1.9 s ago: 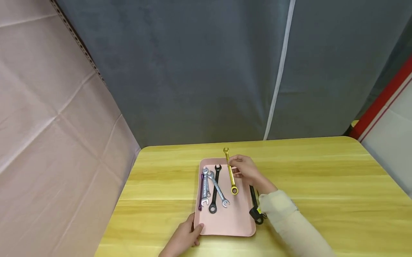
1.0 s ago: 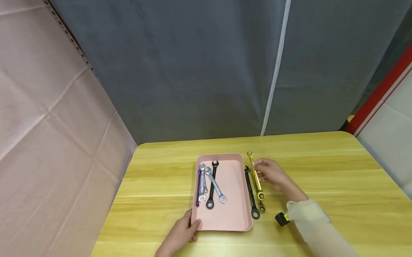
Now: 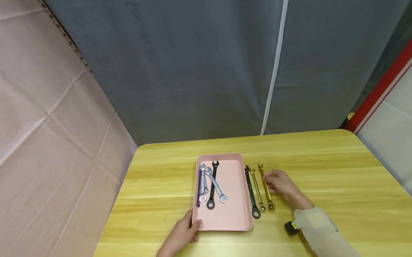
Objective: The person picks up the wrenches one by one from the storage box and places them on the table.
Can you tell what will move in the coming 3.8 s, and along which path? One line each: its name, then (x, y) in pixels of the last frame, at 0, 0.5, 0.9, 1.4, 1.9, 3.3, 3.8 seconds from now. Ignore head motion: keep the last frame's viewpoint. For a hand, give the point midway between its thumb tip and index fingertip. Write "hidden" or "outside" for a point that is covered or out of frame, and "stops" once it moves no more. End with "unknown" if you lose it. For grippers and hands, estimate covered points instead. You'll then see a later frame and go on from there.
right hand: (265, 180) (263, 181) (262, 182) (262, 183) (262, 183) (253, 166) (235, 163)

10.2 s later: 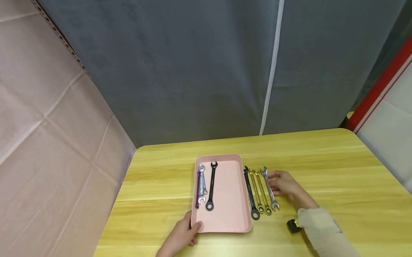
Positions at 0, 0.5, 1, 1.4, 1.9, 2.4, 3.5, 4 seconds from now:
right hand: (268, 182) (268, 182) (268, 182) (270, 182) (269, 182) (268, 181) (247, 162) (229, 163)

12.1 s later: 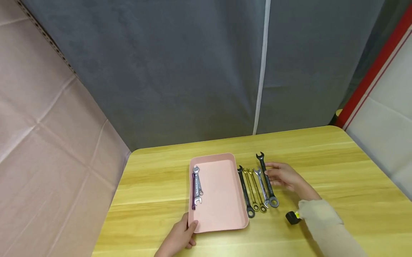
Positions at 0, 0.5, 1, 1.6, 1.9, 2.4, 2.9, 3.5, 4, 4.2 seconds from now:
black ratchet wrench: (267, 180) (272, 185) (272, 185) (272, 186) (273, 187) (272, 188) (272, 188) (272, 188) (272, 188) hidden
right hand: (266, 169) (270, 175) (270, 176) (270, 177) (271, 178) (271, 178) (270, 171) (259, 164) (242, 161) (234, 162)

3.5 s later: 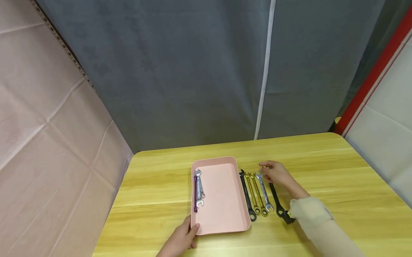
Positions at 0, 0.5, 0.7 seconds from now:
right hand: (260, 167) (244, 163) (236, 164)

